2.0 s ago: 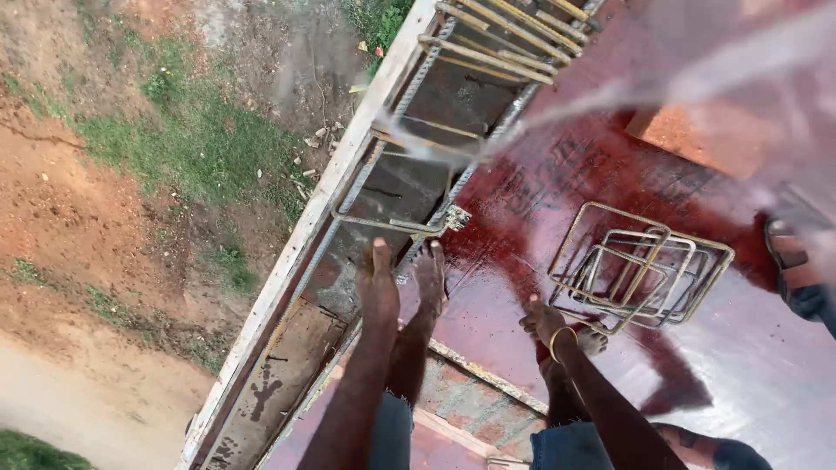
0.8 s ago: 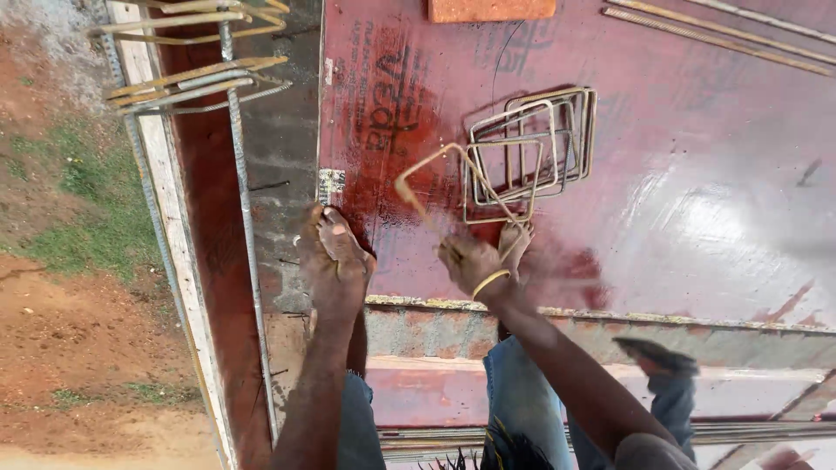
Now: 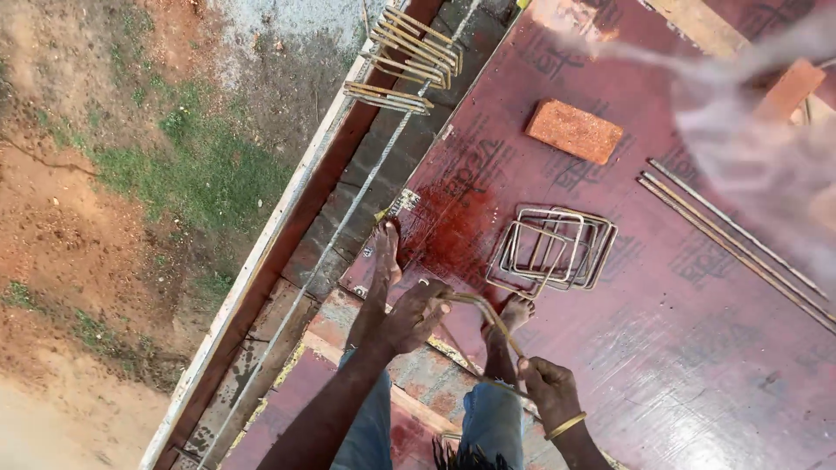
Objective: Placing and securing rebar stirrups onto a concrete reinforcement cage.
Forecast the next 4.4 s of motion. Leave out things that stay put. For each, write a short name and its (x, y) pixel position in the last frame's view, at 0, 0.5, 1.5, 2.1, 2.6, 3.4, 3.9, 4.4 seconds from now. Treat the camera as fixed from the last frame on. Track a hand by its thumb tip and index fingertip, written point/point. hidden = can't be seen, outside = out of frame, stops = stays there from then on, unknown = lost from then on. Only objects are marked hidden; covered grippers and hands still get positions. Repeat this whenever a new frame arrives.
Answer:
rectangular steel rebar stirrup: (481, 339) (447, 304) (380, 216) (352, 185) (355, 184) (347, 140) (382, 102) (396, 79)
left hand: (444, 307)/(447, 290) (392, 267)/(393, 263) (350, 202)/(349, 203) (303, 172)/(296, 167) (310, 162)/(307, 161) (353, 131)/(354, 130) (386, 92)/(382, 90) (412, 104)/(398, 96)
right hand: (522, 362)/(518, 380) (479, 283)/(484, 296) (397, 185)/(410, 194) (366, 161)/(379, 155) (458, 180)/(450, 183) (476, 242)/(462, 246) (536, 257)/(555, 259) (516, 261)/(518, 267)

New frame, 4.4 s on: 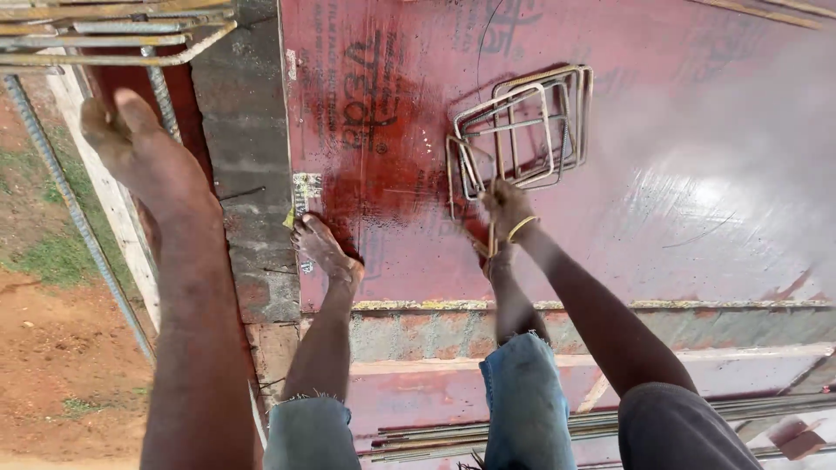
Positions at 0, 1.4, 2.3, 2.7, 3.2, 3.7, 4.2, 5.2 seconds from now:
rectangular steel rebar stirrup: (473, 193) outside (253, 278) (225, 267) (149, 235) (144, 226) (84, 237) (98, 121)
left hand: (132, 99)/(103, 93) outside (178, 260)/(202, 272) (129, 265)/(150, 264) (56, 253)/(74, 249) (71, 237)/(50, 240) (21, 271)/(44, 268) (95, 111)/(104, 99)
right hand: (482, 196)/(488, 200) outside (259, 199)/(296, 198) (241, 185)/(273, 181) (135, 170)/(164, 173) (151, 98)/(139, 145) (50, 77)/(39, 133) (461, 162)/(470, 160)

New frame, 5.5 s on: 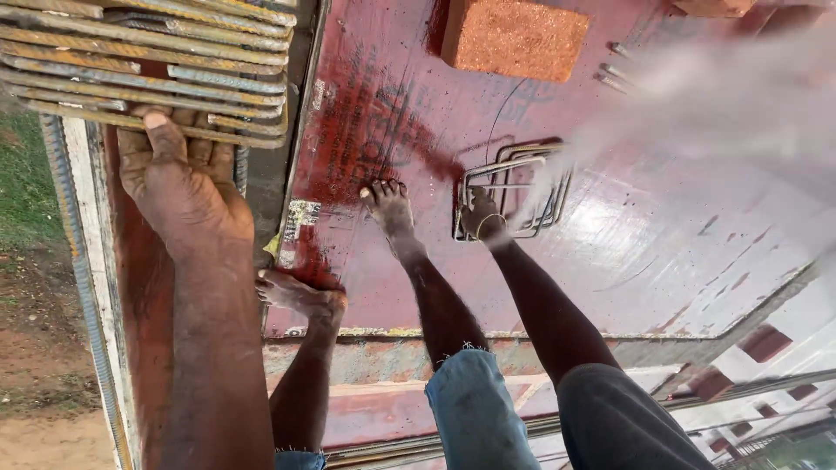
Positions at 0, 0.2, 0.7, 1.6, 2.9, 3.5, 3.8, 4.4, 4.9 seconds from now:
rectangular steel rebar stirrup: (499, 201) (500, 200) (549, 247) outside (321, 398) (226, 297) (187, 293) (198, 297) (139, 299)
left hand: (153, 114)/(144, 88) (159, 119)/(165, 108) (201, 203)/(170, 187) outside (186, 441)/(196, 418) (129, 324)/(144, 322) (79, 324)/(102, 323) (90, 300)/(64, 291) (14, 310)/(4, 313)
right hand: (467, 204)/(473, 192) (463, 193)/(473, 191) (548, 263)/(550, 264) outside (358, 321)/(391, 320) (263, 242)/(294, 236) (200, 229)/(227, 221) (223, 265)/(239, 213) (281, 215)/(233, 219)

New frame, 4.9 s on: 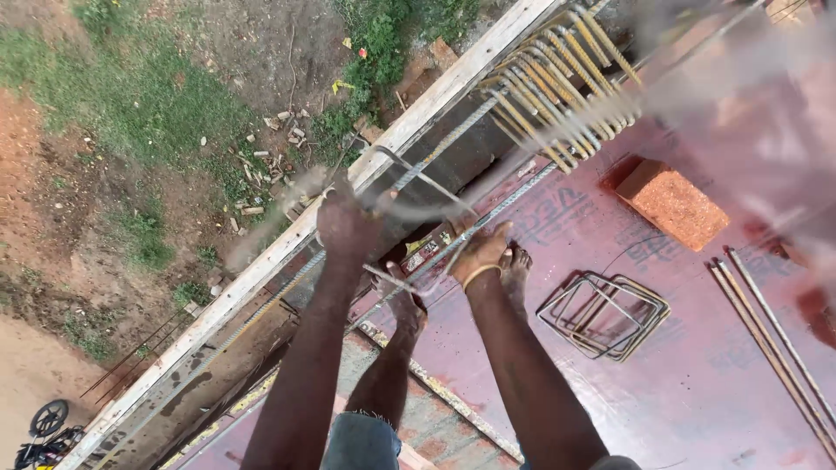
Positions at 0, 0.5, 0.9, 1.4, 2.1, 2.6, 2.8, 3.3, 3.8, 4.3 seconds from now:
rectangular steel rebar stirrup: (398, 219) (438, 193) (513, 144) (518, 135) stops
rectangular steel rebar stirrup: hidden (605, 314) (605, 314) (592, 307) (698, 404) (502, 325) (475, 307) (440, 249) (427, 212) (403, 211)
left hand: (380, 180)/(352, 179) (427, 173)/(429, 170) (523, 147)/(485, 139) (540, 216)/(522, 189) (666, 345)/(648, 319) (473, 286)/(465, 294) (461, 268)/(451, 279) (438, 222)/(430, 232) (394, 188)/(397, 209) (337, 191)/(335, 202)
right hand: (511, 222)/(464, 209) (547, 262)/(517, 260) (573, 313)/(574, 318) (561, 293)/(568, 295) (734, 388)/(700, 385) (535, 295)/(537, 311) (513, 277)/(518, 297) (492, 249)/(493, 243) (448, 180)/(448, 187) (494, 131)/(430, 125)

